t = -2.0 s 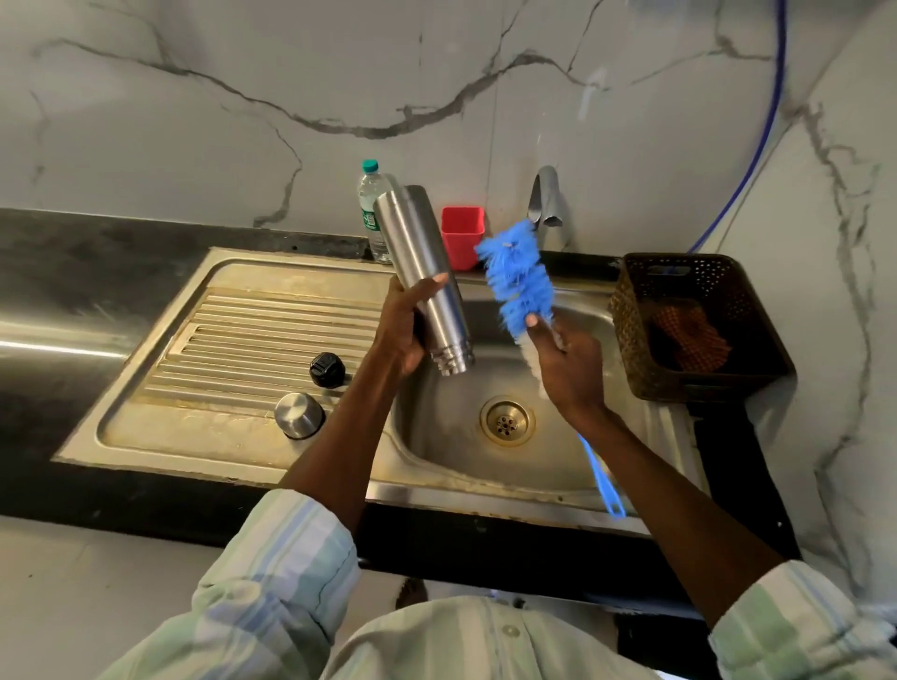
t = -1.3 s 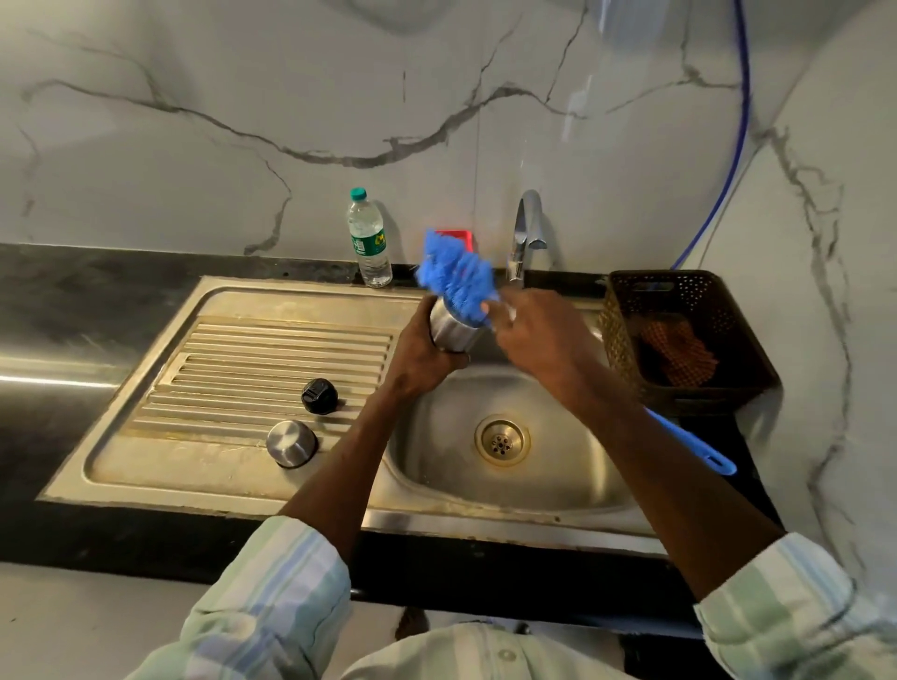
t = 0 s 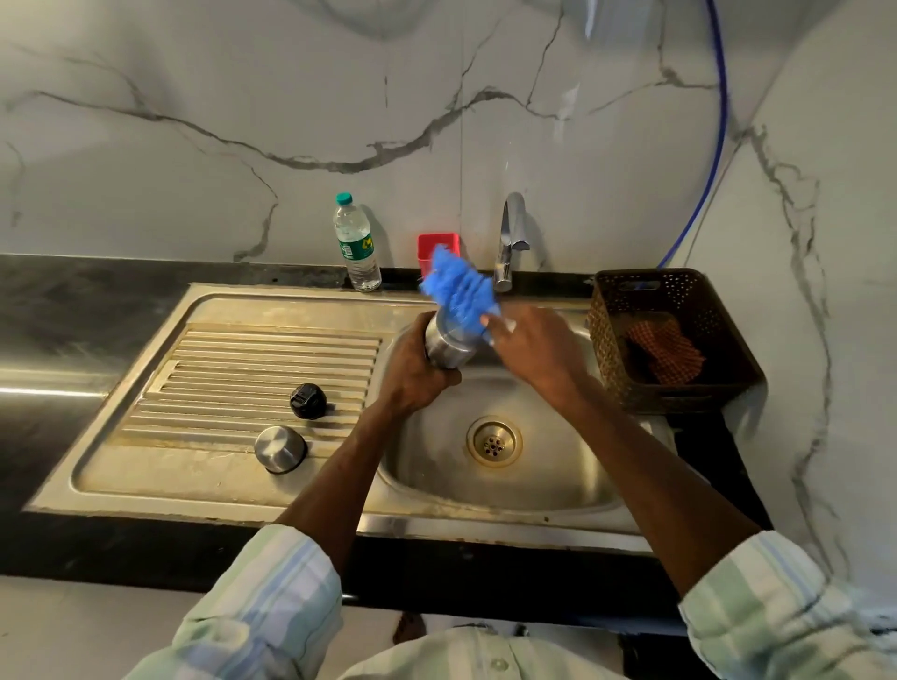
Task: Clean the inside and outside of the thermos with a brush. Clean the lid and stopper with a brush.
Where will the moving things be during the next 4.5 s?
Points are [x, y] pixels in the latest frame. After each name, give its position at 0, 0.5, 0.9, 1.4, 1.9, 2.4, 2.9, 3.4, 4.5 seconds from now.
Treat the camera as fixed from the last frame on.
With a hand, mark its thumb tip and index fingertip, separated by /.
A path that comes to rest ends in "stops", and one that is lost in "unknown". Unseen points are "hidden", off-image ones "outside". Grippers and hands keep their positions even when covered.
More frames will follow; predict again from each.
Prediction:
stainless steel thermos: [448, 345] [445, 358] [459, 348] [478, 354] [453, 350] [310, 308] [250, 306] [259, 307] [262, 316]
blue bottle brush: [469, 299] [451, 326] [490, 305] [518, 316] [488, 323] [399, 313] [320, 318] [324, 331] [323, 396]
left hand: [461, 375]/[445, 322] [462, 377]/[451, 333] [474, 380]/[455, 325] [497, 381]/[475, 332] [482, 374]/[451, 327] [346, 326]/[293, 292] [277, 319]/[235, 291] [288, 320]/[247, 294] [303, 444]/[252, 427]
right hand: [482, 312]/[488, 317] [474, 332]/[476, 316] [504, 318]/[509, 320] [530, 331]/[533, 335] [510, 336]/[511, 339] [403, 324]/[407, 347] [329, 333]/[334, 342] [329, 346]/[333, 354] [359, 445]/[349, 406]

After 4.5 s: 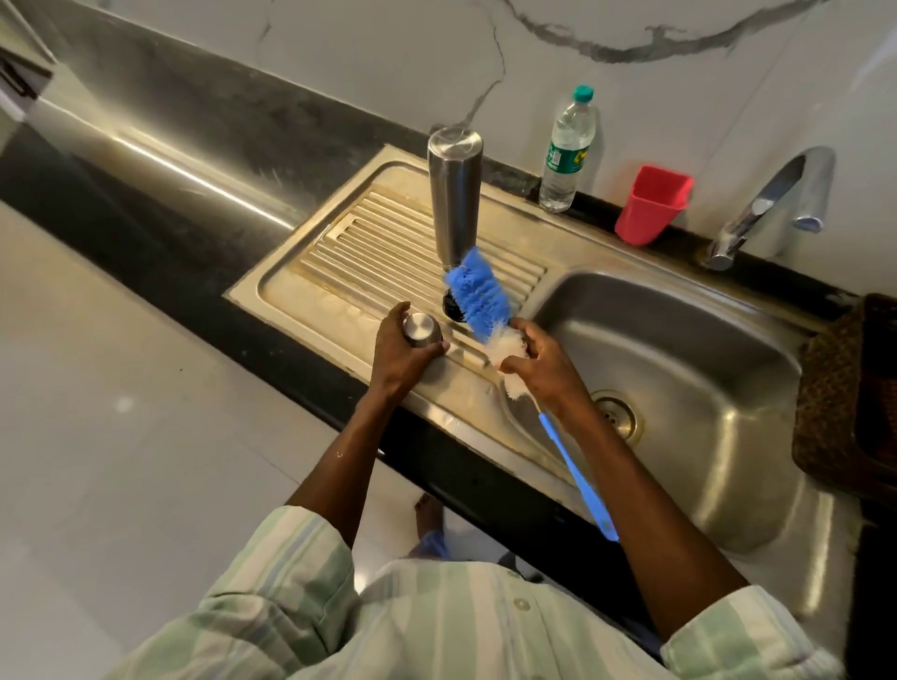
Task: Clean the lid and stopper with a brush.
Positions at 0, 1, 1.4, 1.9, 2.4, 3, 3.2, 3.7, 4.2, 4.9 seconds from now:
blue bottle brush: [485, 307] [647, 368] [630, 353] [624, 359] [630, 358] [621, 359] [642, 358] [649, 352] [635, 347] [641, 349]
steel thermos lid: [421, 329] [606, 383] [595, 369] [585, 379] [592, 383] [595, 373] [607, 373] [616, 373] [601, 370] [607, 365]
left hand: [445, 343]/[405, 306] [619, 382]/[610, 370] [603, 351]/[610, 353] [588, 338]/[593, 358] [592, 359]/[607, 371] [602, 370]/[613, 375] [603, 369]/[612, 373] [602, 365]/[611, 362] stops
right hand: [501, 370]/[504, 327] [659, 411]/[664, 384] [640, 393]/[651, 367] [627, 400]/[633, 379] [630, 399]/[634, 386] [634, 403]/[640, 384] [644, 397]/[646, 386] [649, 391]/[646, 387] [636, 381]/[635, 375] [644, 382]/[645, 372]

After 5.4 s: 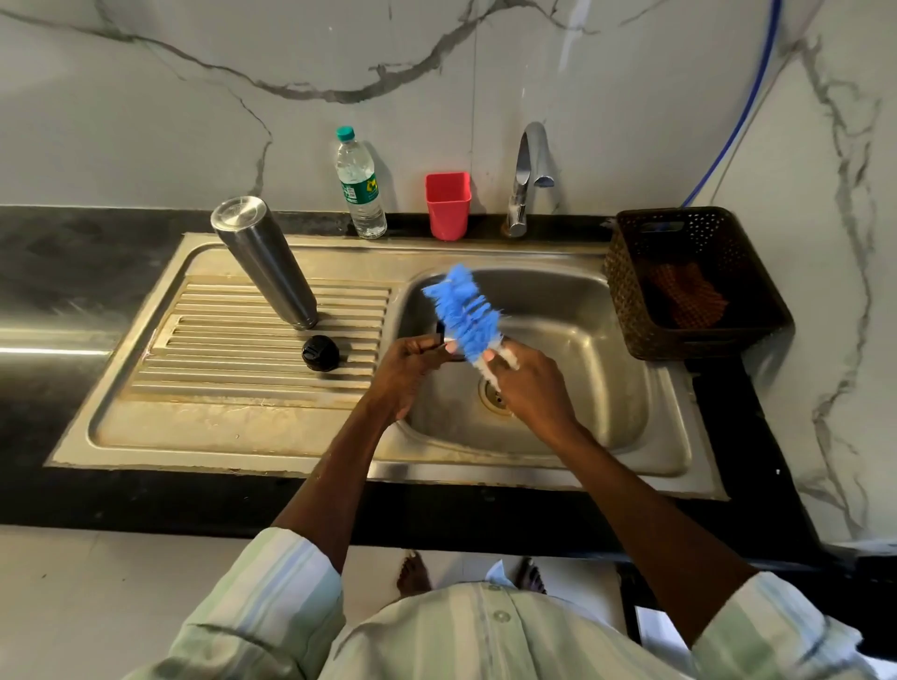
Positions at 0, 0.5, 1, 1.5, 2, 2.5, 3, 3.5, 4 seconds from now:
blue bottle brush: [471, 322] [469, 326] [499, 318] [493, 317] [489, 318] [491, 320] [486, 320] [476, 317] [486, 320]
steel thermos lid: [450, 341] [450, 344] [474, 335] [467, 346] [459, 345] [462, 345] [460, 345] [451, 343] [453, 348]
left hand: [459, 346]/[469, 345] [457, 351]/[467, 346] [466, 348]/[477, 346] [461, 352]/[473, 350] [461, 331]/[467, 343] [458, 354]/[466, 342] [461, 342]/[469, 342] [451, 340]/[460, 337] [455, 326]/[461, 338]
right hand: [488, 351]/[487, 345] [489, 353]/[487, 348] [509, 351]/[504, 346] [501, 343]/[496, 350] [500, 345]/[497, 342] [505, 347]/[500, 343] [501, 346]/[495, 339] [496, 347]/[489, 341] [505, 348]/[496, 352]

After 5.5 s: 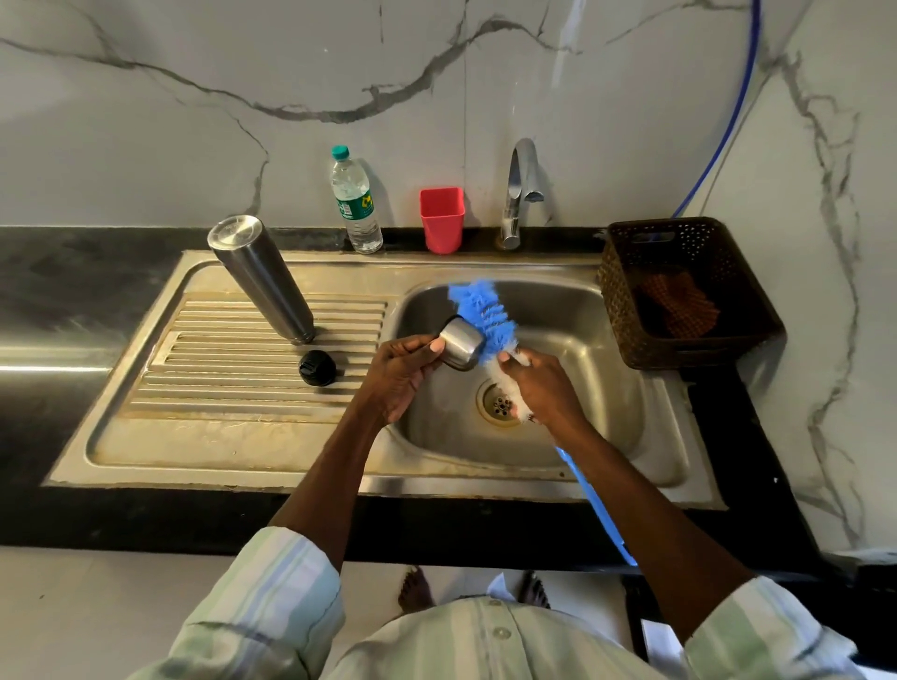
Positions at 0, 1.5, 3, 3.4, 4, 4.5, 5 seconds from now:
blue bottle brush: [492, 324] [498, 322] [479, 311] [493, 311] [506, 313] [456, 327] [497, 303]
steel thermos lid: [460, 344] [465, 341] [451, 337] [472, 330] [477, 317] [469, 325] [461, 334]
left hand: [440, 349]/[454, 345] [447, 333]/[458, 330] [440, 322]/[451, 330] [456, 327]/[469, 333] [459, 316]/[469, 323] [446, 337]/[458, 337] [446, 328]/[455, 330]
right hand: [499, 352]/[494, 354] [503, 352]/[497, 351] [490, 332]/[487, 342] [500, 339]/[502, 352] [508, 339]/[502, 347] [475, 354]/[475, 340] [506, 329]/[501, 335]

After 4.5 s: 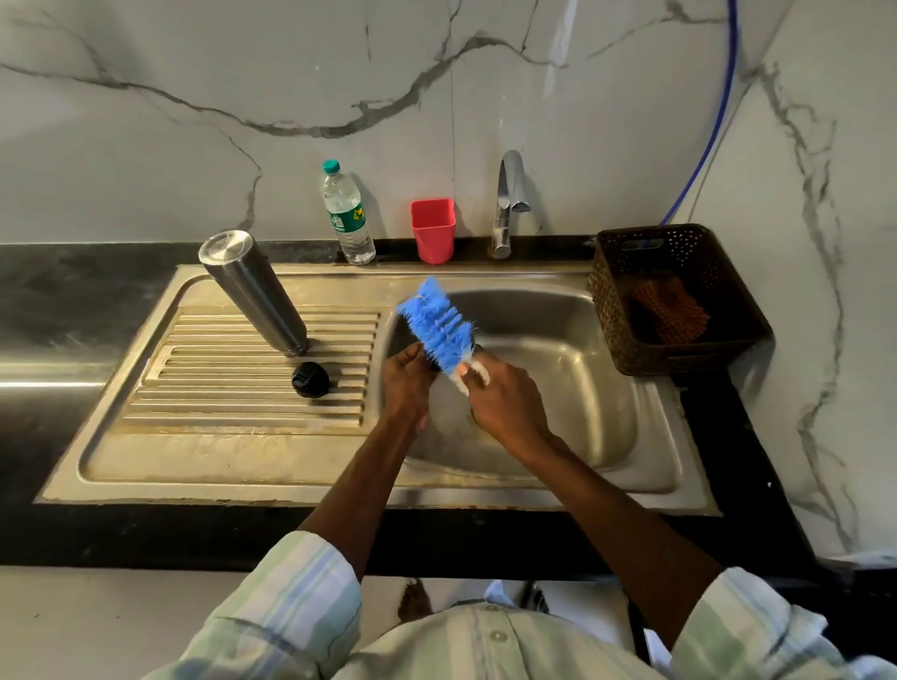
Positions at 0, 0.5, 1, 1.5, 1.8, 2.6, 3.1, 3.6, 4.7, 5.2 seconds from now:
blue bottle brush: [446, 336] [487, 312] [479, 314] [468, 316] [482, 317] [482, 363] [477, 334] [471, 296] [346, 341] [340, 341]
steel thermos lid: [459, 335] [451, 343] [447, 346] [446, 347] [456, 342] [475, 318] [455, 297] [464, 345] [245, 385] [257, 385]
left hand: [437, 347]/[449, 347] [437, 338]/[445, 340] [433, 338]/[443, 337] [434, 337]/[443, 336] [437, 329]/[446, 330] [467, 333]/[470, 329] [456, 317]/[455, 306] [460, 346]/[470, 350] [277, 386]/[231, 381] [281, 388]/[231, 365]
right hand: [466, 364]/[465, 349] [496, 338]/[492, 344] [487, 341]/[483, 350] [483, 344]/[481, 351] [493, 349]/[490, 357] [481, 354]/[470, 357] [478, 344]/[467, 349] [489, 317]/[482, 327] [356, 357]/[352, 365] [349, 359]/[345, 364]

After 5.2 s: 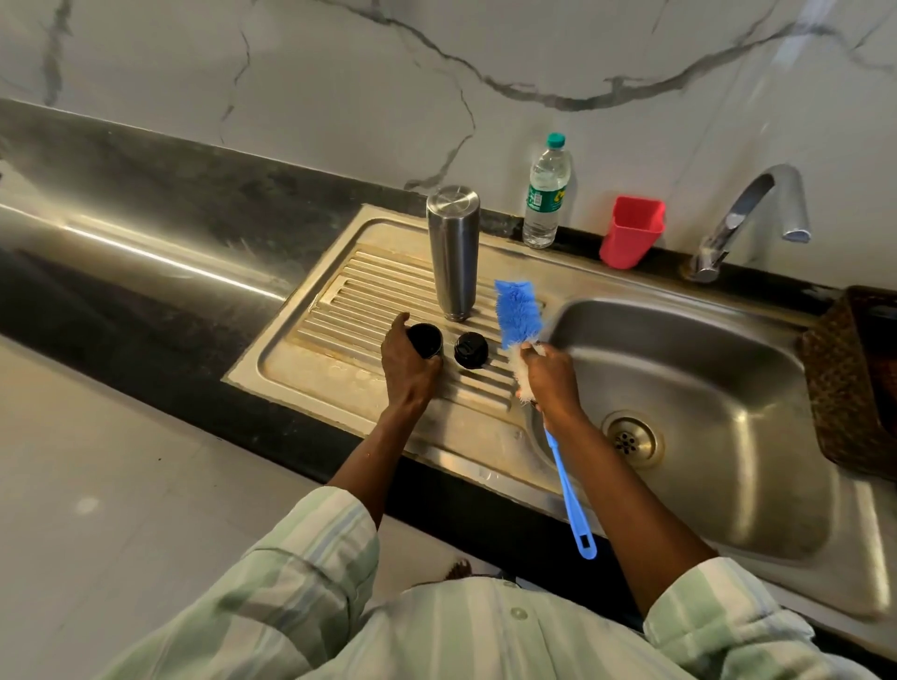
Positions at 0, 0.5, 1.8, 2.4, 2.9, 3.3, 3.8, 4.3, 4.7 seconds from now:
blue bottle brush: [520, 324] [519, 325] [558, 350] [653, 328] [682, 328] [658, 321] [670, 322] [704, 326] [717, 336]
steel thermos lid: [425, 341] [418, 334] [409, 362] stops
black thermos stopper: [471, 351] [471, 351] [475, 343] [608, 351] [652, 350] [627, 342] [633, 343] [631, 325] [628, 332]
left hand: [444, 350]/[406, 314] [439, 337]/[399, 338] [491, 358]/[462, 332] [629, 370]/[605, 345] [647, 350]/[640, 340] [630, 331]/[639, 326] [632, 332]/[630, 332] [630, 317]/[623, 317] [627, 324]/[627, 323]
right hand: [524, 344]/[518, 348] [523, 344]/[516, 352] [558, 369]/[555, 383] [666, 370]/[666, 357] [692, 362]/[687, 357] [673, 358]/[670, 353] [677, 355]/[669, 358] [689, 373]/[694, 352] [703, 362]/[696, 340]

